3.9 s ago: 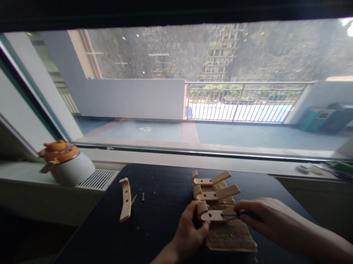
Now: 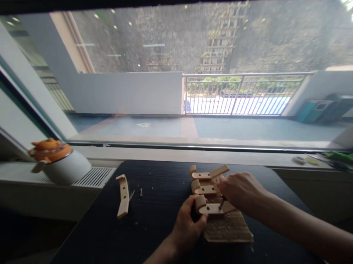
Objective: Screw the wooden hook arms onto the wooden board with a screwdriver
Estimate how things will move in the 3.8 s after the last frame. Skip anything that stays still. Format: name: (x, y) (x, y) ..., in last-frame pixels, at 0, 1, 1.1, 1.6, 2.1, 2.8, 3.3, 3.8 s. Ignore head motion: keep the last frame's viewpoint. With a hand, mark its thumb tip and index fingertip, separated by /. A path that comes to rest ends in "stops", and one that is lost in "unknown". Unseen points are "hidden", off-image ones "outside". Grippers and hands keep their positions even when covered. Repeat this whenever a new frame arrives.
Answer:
right hand: (225, 186)/(225, 192) (221, 190)/(225, 196) (224, 195)/(225, 196) (226, 195)/(225, 201) (229, 197)/(226, 198) (223, 195)/(229, 202) (228, 196)/(224, 199) (224, 197)/(227, 199)

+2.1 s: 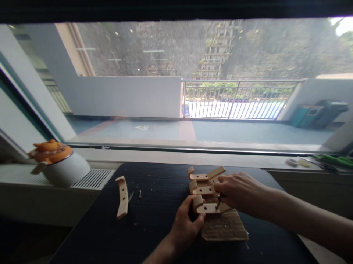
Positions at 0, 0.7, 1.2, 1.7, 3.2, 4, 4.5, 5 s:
right hand: (225, 196)/(222, 197) (219, 194)/(225, 200) (224, 195)/(220, 198) (220, 196)/(223, 197) (234, 195)/(228, 200) (235, 197)/(229, 202) (230, 193)/(231, 199) (235, 195)/(227, 199)

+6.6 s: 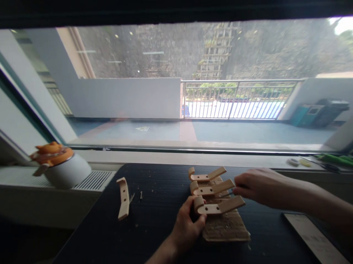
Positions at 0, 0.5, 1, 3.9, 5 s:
black-handled screwdriver: (234, 188) (240, 194) (247, 205) hidden (242, 222)
small metal screw: (141, 195) (141, 195) (141, 195) (211, 200) hidden
left hand: (203, 215)/(204, 203) (206, 216)/(200, 194) (205, 217)/(203, 200) (209, 201)/(214, 200) (214, 208)/(216, 211)
right hand: (236, 189)/(245, 196) (236, 198)/(232, 195) (240, 207)/(239, 196) unknown

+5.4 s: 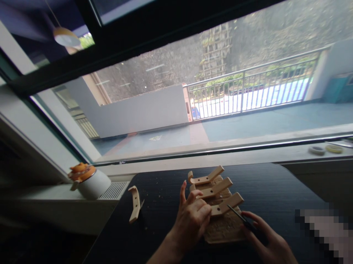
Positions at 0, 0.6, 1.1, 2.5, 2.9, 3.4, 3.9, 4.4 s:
black-handled screwdriver: (248, 224) (248, 223) (247, 223) (234, 214) (226, 211) (214, 205) (204, 202) (204, 203)
left hand: (211, 211)/(211, 215) (207, 211)/(207, 212) (207, 210)/(207, 212) (205, 213)/(214, 197) (205, 210)/(213, 198) (205, 212)/(212, 199) (203, 212)/(212, 201) (204, 211)/(211, 202)
right hand: (244, 227)/(242, 214) (244, 226)/(242, 214) (244, 226)/(242, 214) (235, 222)/(232, 213) (226, 216)/(223, 210) (216, 207)/(210, 209) (210, 201)/(196, 207) (208, 201)/(195, 209)

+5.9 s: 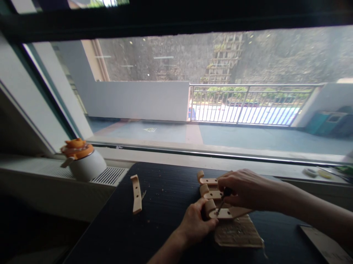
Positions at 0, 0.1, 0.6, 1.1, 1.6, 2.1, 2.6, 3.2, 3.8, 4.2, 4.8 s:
black-handled screwdriver: (226, 194) (227, 195) (224, 197) (224, 198) (224, 201) (224, 202) (222, 202) (221, 203) (223, 197) stops
left hand: (216, 222)/(217, 207) (217, 222)/(218, 208) (217, 221)/(218, 210) (217, 221)/(218, 209) (217, 221)/(217, 209) (215, 216)/(212, 200) (216, 214)/(216, 205) (216, 213)/(217, 209) stops
right hand: (227, 196)/(229, 197) (232, 198)/(229, 201) (232, 197)/(226, 199) (231, 195)/(227, 199) (229, 197)/(231, 203) (226, 195)/(231, 198) (223, 195)/(229, 201) (223, 198)/(225, 199) (230, 196)/(221, 196) (223, 197)/(222, 195) (228, 194)/(225, 198)

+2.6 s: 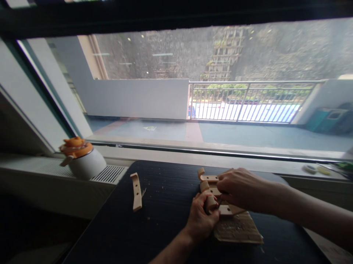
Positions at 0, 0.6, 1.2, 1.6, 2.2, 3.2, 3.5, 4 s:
black-handled screwdriver: (221, 199) (220, 200) (223, 194) (223, 192) (221, 193) stops
right hand: (223, 192)/(228, 198) (223, 195)/(224, 196) (229, 193)/(221, 194) (223, 194)/(222, 192) (227, 191)/(225, 195) stops

